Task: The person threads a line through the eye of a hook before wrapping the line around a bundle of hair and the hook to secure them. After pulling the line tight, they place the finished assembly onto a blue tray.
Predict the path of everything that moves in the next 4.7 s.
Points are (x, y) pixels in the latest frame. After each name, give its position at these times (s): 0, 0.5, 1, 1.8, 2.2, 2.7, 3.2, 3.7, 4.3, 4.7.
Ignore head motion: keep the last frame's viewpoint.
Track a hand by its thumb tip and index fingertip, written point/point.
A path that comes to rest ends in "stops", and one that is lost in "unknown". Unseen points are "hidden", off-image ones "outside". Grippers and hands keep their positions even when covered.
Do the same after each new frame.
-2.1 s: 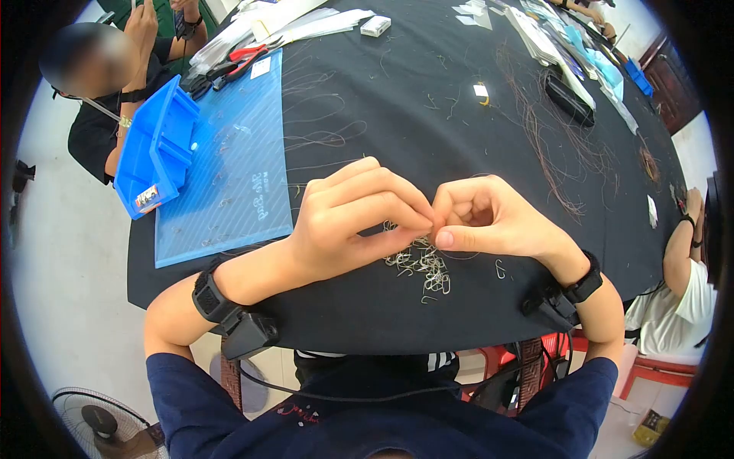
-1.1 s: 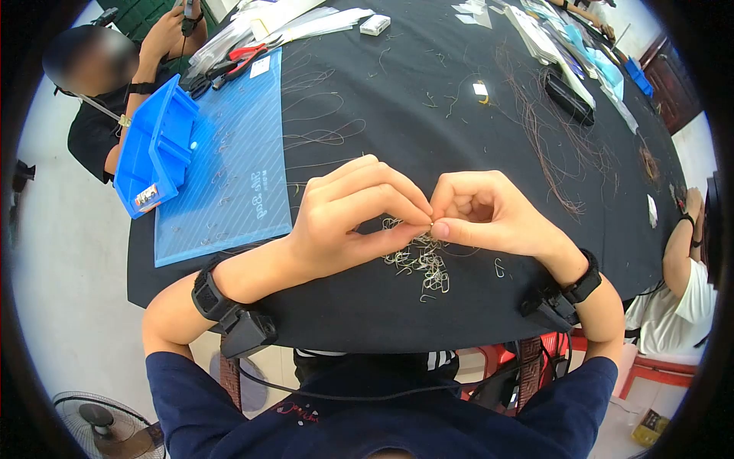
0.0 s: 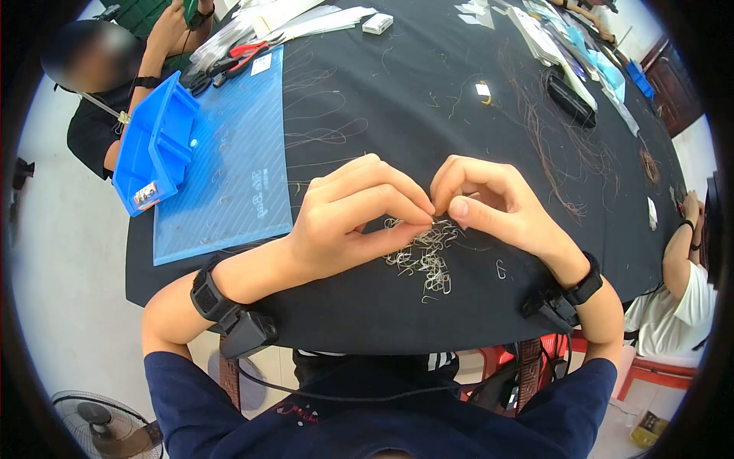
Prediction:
thin brown fishing line: (461, 242) (452, 234) (441, 220) (437, 212) (433, 202) (449, 193) (453, 191) (439, 217) (449, 189) (452, 188)
left hand: (411, 224)/(421, 219) (417, 223)/(421, 217) (412, 222)/(410, 213) (403, 217)/(402, 211) (404, 211)/(404, 209) (411, 217)/(409, 209) (416, 234)/(420, 225) (416, 237)/(422, 226) (408, 212)/(408, 205) (416, 231)/(420, 222)
right hand: (444, 214)/(441, 215) (445, 216)/(445, 218) (459, 223)/(457, 221) (461, 221)/(460, 217) (443, 249)/(445, 241) (438, 253)/(445, 243) (463, 217)/(468, 204) (442, 221)/(443, 213) (437, 243)/(440, 234) (452, 230)/(451, 221)

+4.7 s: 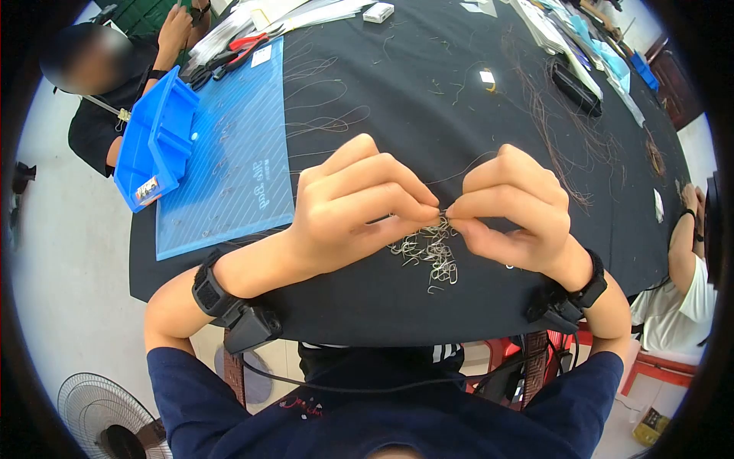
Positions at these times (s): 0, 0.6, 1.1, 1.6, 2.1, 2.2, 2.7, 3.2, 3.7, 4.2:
small metal fishing hook: (442, 215) (437, 205) (441, 215) (435, 198) (444, 223) (447, 230) (437, 195) (450, 233) (436, 190) (448, 225)
thin brown fishing line: (456, 174) (444, 187) (456, 176) (485, 151) (448, 177) (444, 194) (471, 161) (448, 214) (470, 157) (447, 204)
left hand: (421, 219)/(424, 210) (416, 209)/(416, 203) (420, 213)/(422, 210) (416, 200)/(415, 195) (425, 219)/(425, 215) (426, 227)/(428, 223) (414, 193)/(413, 194) (432, 231)/(429, 226) (414, 188)/(411, 191) (432, 225)/(426, 218)
right hand: (458, 218)/(456, 208) (437, 233)/(440, 223) (452, 223)/(450, 219) (442, 226)/(442, 219) (460, 200)/(464, 197) (455, 193)/(456, 189) (443, 243)/(447, 242) (449, 203)/(448, 195) (444, 231)/(445, 227) (458, 193)/(456, 187)

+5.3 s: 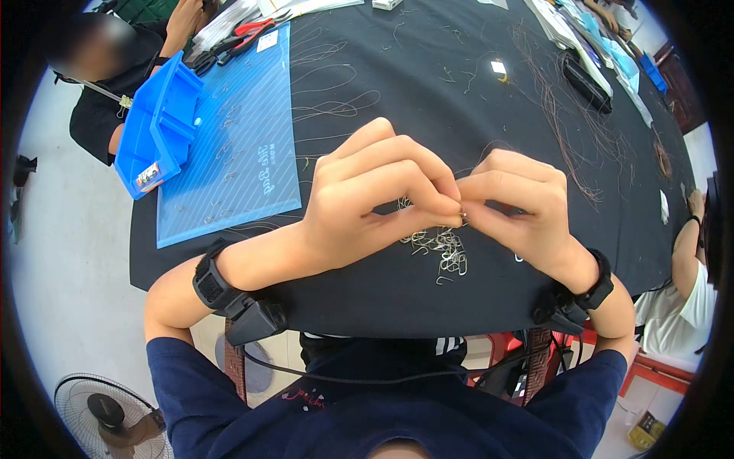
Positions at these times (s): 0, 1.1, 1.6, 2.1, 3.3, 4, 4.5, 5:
small metal fishing hook: (462, 216) (462, 221) (466, 215) (457, 195) (455, 196) (458, 206) (466, 222) (463, 219)
thin brown fishing line: (489, 146) (475, 152) (478, 150) (472, 163) (473, 168) (473, 170) (470, 234) (463, 213)
left hand: (443, 224)/(444, 205) (443, 227)/(445, 209) (446, 219)/(445, 209) (433, 196)/(440, 188) (432, 202)/(434, 188) (437, 207)/(438, 198) (442, 229)/(447, 214) (444, 221)/(442, 209)
right hand: (460, 200)/(459, 192) (477, 189)/(477, 180) (453, 225)/(451, 216) (464, 228)/(462, 222) (456, 227)/(453, 219) (473, 210)/(466, 204) (464, 194)/(459, 185) (461, 220)/(461, 209)

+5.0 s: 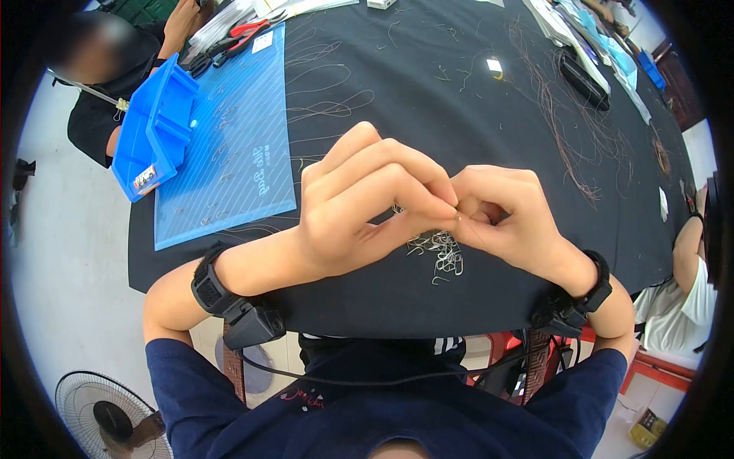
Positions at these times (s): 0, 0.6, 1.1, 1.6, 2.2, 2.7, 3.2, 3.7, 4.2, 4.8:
small metal fishing hook: (458, 218) (449, 206) (306, 43) (364, 94) (433, 168) (430, 161) (418, 138) (427, 158) (429, 160) (416, 139)
thin brown fishing line: (458, 212) (461, 175) (390, 77) (476, 127) (471, 116) (459, 116) (455, 109) (402, 101) (412, 109) (429, 140)
left hand: (438, 220)/(435, 208) (425, 196)/(421, 186) (287, 33)/(316, 36) (434, 198)/(423, 206) (423, 159)/(425, 158) (420, 150)/(422, 149) (407, 133)/(407, 128) (401, 147)/(400, 135) (408, 158)/(406, 148) (396, 140)/(397, 132)
right hand: (456, 219)/(456, 208) (481, 159)/(483, 153) (489, 125)/(478, 123) (499, 99)/(492, 109) unknown

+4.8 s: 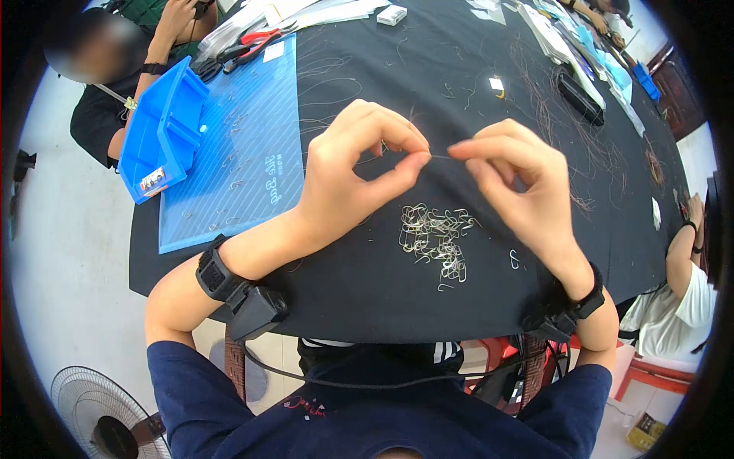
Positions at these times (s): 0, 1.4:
small metal fishing hook: (429, 156) (321, 64)
thin brown fishing line: (440, 157) (485, 103)
left hand: (410, 156)/(412, 149) (311, 64)/(316, 60)
right hand: (478, 168)/(464, 146) (641, 126)/(642, 115)

